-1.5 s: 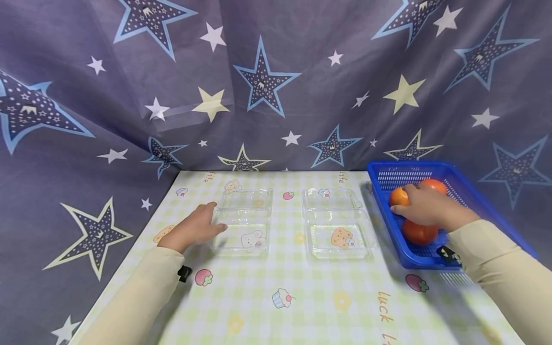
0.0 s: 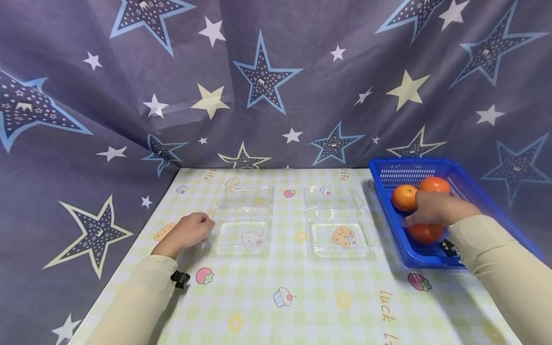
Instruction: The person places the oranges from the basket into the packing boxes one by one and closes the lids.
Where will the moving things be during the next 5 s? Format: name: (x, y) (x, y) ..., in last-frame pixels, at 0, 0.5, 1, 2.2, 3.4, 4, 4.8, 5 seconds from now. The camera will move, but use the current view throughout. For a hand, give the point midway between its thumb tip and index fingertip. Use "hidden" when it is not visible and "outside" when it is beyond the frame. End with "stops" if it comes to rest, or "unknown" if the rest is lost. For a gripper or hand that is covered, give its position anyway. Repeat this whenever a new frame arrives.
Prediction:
orange: (424, 229) hidden hidden (419, 223) (412, 207) (400, 195) (382, 192) (375, 192)

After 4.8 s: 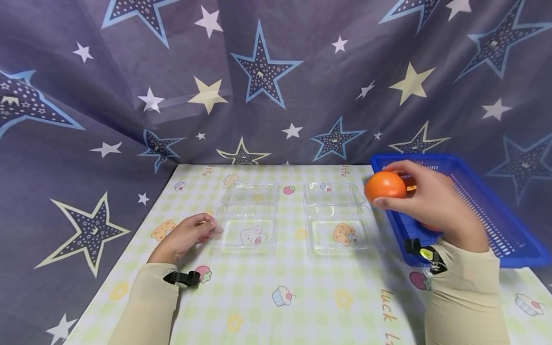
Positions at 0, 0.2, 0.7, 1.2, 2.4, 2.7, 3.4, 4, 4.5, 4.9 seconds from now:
orange: (386, 190) (378, 190) (356, 192) (334, 197) (270, 212) (259, 214) (247, 223) (245, 230) stops
right hand: (371, 186) (365, 187) (346, 191) (324, 196) (262, 211) (252, 213) (241, 221) (239, 228) stops

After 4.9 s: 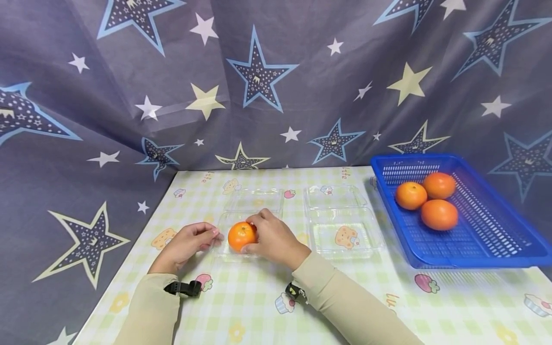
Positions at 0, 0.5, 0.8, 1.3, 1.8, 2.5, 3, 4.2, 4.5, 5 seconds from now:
right hand: (237, 236) (237, 236) (237, 238) (238, 238) (239, 237) (243, 231) (247, 223) (280, 203) (289, 199) (313, 190)

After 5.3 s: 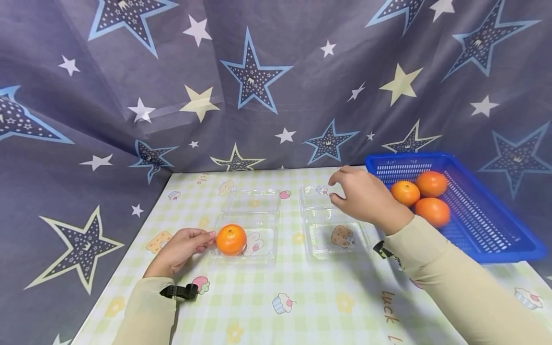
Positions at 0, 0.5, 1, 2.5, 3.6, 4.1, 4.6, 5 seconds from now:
right hand: (323, 189) (349, 183) (368, 180) (399, 184) (407, 201) (414, 216) (409, 222) (406, 213)

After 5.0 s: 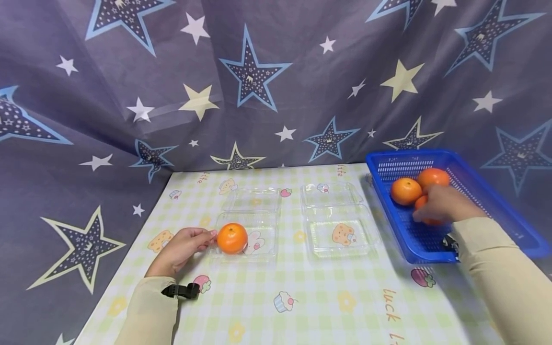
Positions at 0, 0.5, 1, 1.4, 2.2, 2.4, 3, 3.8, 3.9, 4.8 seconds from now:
orange: (430, 211) (427, 207) (427, 204) (426, 198) (421, 185) (417, 184) (408, 175) (382, 172) (379, 172) (341, 186)
right hand: (408, 211) (403, 198) (403, 200) (403, 193) (403, 183) (401, 179) (390, 170) (367, 168) (365, 167) (330, 184)

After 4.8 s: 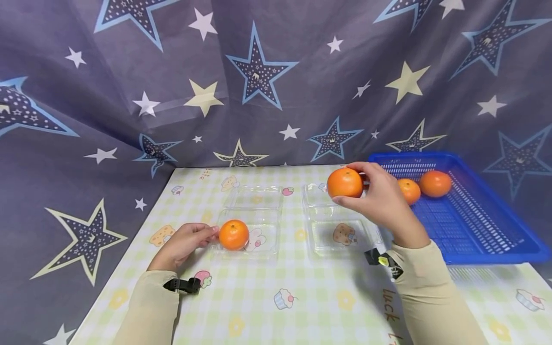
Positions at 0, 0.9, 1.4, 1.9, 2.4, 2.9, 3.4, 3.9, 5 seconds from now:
orange: (345, 185) (313, 201) (303, 208) (291, 218) (279, 226) (271, 231) (268, 236) hidden (267, 238)
right hand: (334, 183) (303, 200) (294, 207) (282, 217) (272, 224) (264, 229) (260, 235) unknown

